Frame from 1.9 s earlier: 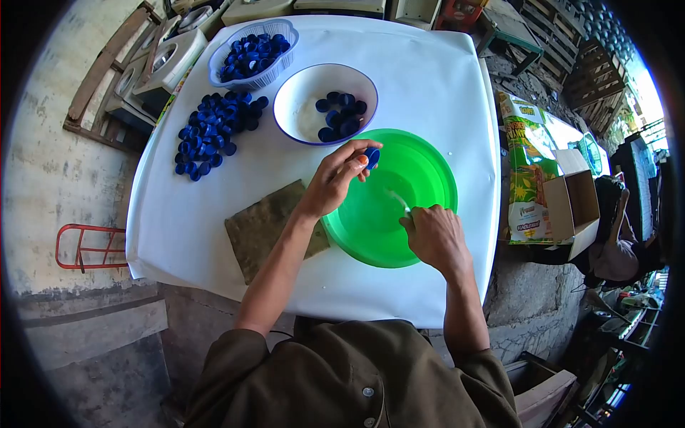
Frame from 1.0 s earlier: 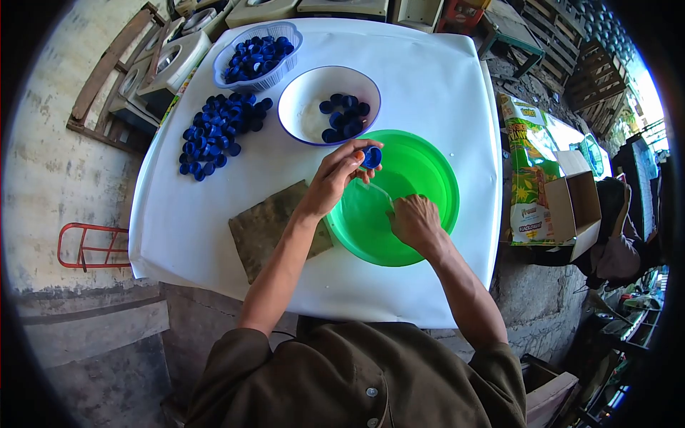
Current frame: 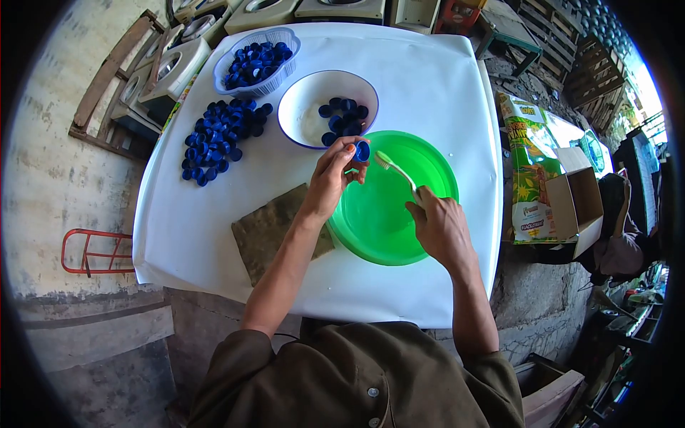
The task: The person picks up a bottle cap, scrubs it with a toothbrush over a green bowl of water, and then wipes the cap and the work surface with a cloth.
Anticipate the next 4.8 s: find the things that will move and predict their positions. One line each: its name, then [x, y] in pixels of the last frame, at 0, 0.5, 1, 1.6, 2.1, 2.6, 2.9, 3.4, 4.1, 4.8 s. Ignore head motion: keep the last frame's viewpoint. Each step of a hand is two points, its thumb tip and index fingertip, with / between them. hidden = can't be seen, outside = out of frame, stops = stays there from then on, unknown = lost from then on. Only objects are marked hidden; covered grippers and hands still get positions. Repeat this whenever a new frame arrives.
blue bottle cap: [362, 151] [373, 161] stops
left hand: [350, 148]/[366, 144] [369, 150]/[378, 157] [368, 148]/[381, 158] [366, 152]/[381, 149] [370, 158]/[383, 148] [369, 159]/[379, 147] [372, 162]/[381, 148] [370, 167]/[379, 149] [370, 160]/[378, 147] [369, 166]/[375, 145]
right hand: [410, 206]/[421, 205] [412, 207]/[414, 200] [408, 203]/[411, 195] [410, 204]/[413, 199] [412, 207]/[413, 199] [413, 205]/[416, 197] [415, 206]/[416, 197] [420, 201]/[420, 195] [413, 208]/[413, 199] [414, 208]/[414, 199]

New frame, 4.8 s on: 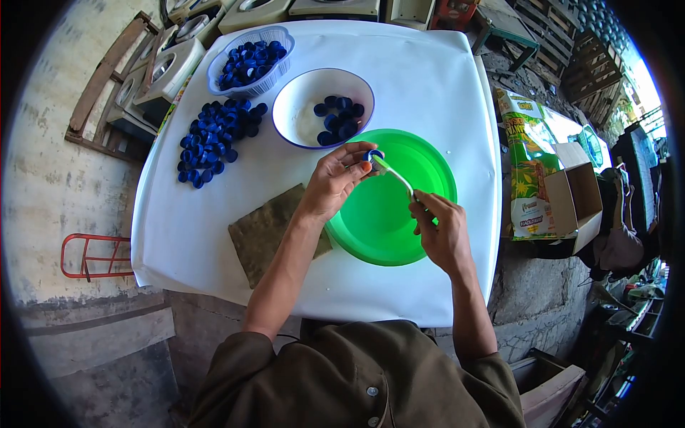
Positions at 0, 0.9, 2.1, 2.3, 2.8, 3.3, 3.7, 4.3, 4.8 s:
green and white toothbrush: [402, 181] [399, 184] [402, 188] [400, 190] [417, 182] [405, 176] [396, 179] [400, 184] [400, 183]
right hand: [412, 207]/[411, 198] [407, 211]/[408, 202] [410, 212]/[405, 210] [406, 217]/[400, 214] [421, 212]/[424, 199] [412, 204]/[415, 188] [405, 208]/[407, 191] [405, 214]/[407, 200] [402, 216]/[406, 200]

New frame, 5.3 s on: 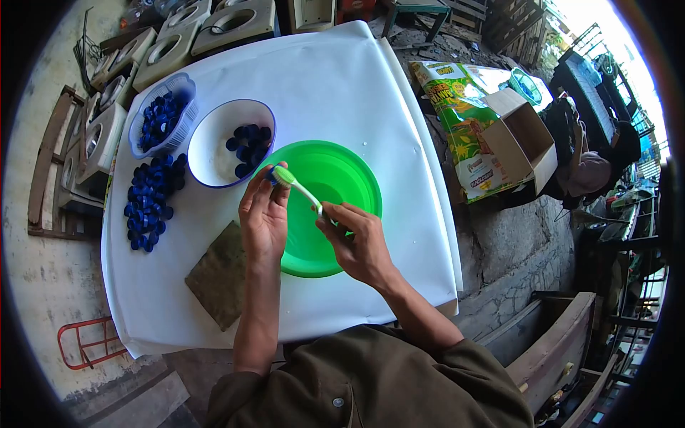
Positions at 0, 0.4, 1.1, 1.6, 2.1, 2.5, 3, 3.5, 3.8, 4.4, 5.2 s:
blue bottle cap: [273, 177] [270, 178] [276, 187] [271, 189] [273, 185] [264, 184] [273, 190] [266, 192] [264, 194] [278, 197] [269, 195]
green and white toothbrush: [307, 195] [306, 197] [311, 192] [304, 200] [301, 200] [301, 204] [304, 197] [300, 204] [299, 208] [303, 199] [306, 204]
left hand: [259, 185]/[268, 165] [259, 188]/[266, 168] [272, 195]/[270, 175] [271, 194]/[266, 179] [260, 181]/[266, 161] [252, 185]/[260, 160] [266, 190]/[259, 170] [259, 190]/[260, 167] [261, 190]/[259, 171] [266, 193]/[262, 175] [260, 194]/[253, 177]
right hand: [320, 223]/[320, 209] [318, 226]/[318, 212] [321, 221]/[321, 208] [317, 225]/[316, 210] [311, 229]/[312, 211] [309, 232]/[308, 216] [311, 230]/[309, 213] [306, 235]/[305, 218] stops

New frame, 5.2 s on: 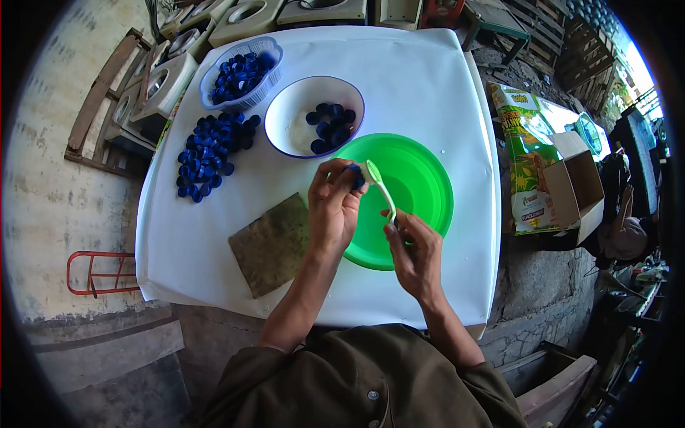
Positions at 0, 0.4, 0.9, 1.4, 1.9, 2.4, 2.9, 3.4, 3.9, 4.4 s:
blue bottle cap: [355, 178] [368, 185] [357, 180] [365, 188] [358, 178] [371, 200] [367, 184] [364, 169] [358, 163] [376, 190]
green and white toothbrush: [387, 196] [394, 193] [388, 202] [390, 198] [391, 202] [410, 188] [394, 190] [399, 173] [393, 183] [394, 186]
left hand: [347, 174]/[343, 155] [357, 179]/[359, 165] [350, 174]/[344, 159] [360, 181]/[352, 165] [355, 178]/[358, 164] [366, 196]/[380, 185] [368, 222]/[378, 208] [358, 173]/[361, 157] [363, 173]/[351, 147] [376, 185]/[368, 159]
right hand: [385, 228]/[385, 212] [392, 227]/[392, 211] [387, 233]/[387, 219] [388, 231]/[387, 218] [392, 233]/[389, 221] [416, 218]/[419, 200] [408, 206]/[409, 204] [407, 207]/[409, 190] [406, 216]/[406, 195] [407, 218]/[407, 200]

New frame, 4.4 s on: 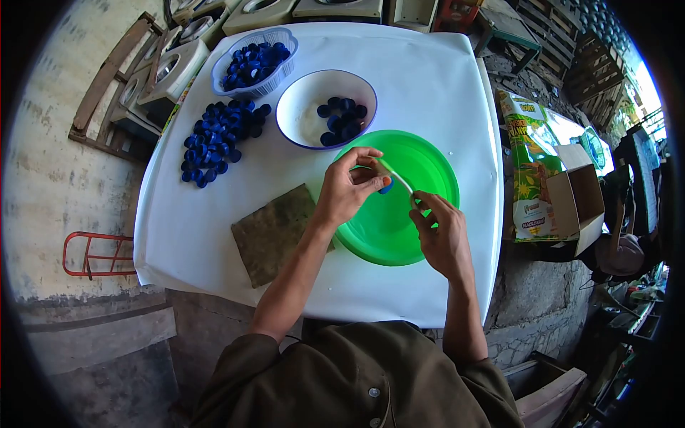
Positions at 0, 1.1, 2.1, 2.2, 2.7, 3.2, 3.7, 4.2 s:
blue bottle cap: [385, 185] [277, 235] [285, 239] [291, 246] [288, 235] [272, 223] [283, 238] [252, 228]
left hand: [385, 180]/[379, 154] [281, 241]/[277, 222] [289, 244]/[285, 234] [293, 251]/[290, 240] [295, 240]/[283, 219] [265, 217]/[265, 213] [292, 242]/[281, 230] [263, 231]/[247, 220]
right hand: [415, 215]/[415, 197] [413, 199]/[414, 184] [409, 205]/[409, 190] [410, 204]/[410, 188] [413, 203]/[414, 189] [409, 203]/[410, 188] stops

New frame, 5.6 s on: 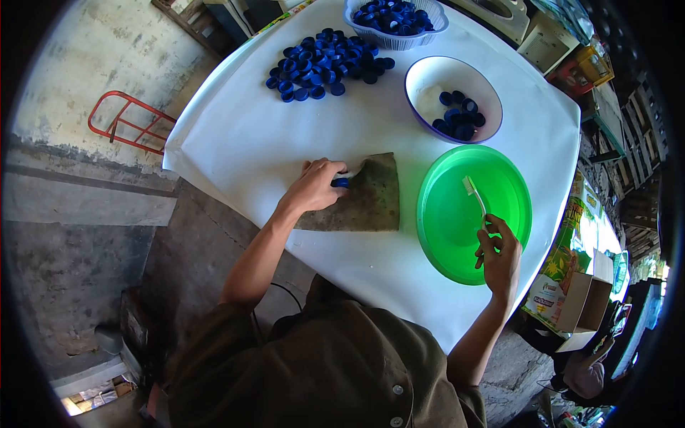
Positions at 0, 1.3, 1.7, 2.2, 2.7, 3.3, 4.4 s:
blue bottle cap: [340, 182] hidden [340, 178] [339, 178] [348, 183] [349, 170] [408, 190]
left hand: [344, 194]/[343, 173] [349, 189]/[341, 179] [342, 167]/[336, 152] [340, 183]/[339, 169] [341, 194]/[348, 174] [349, 163]/[348, 150] [408, 198]/[409, 174]

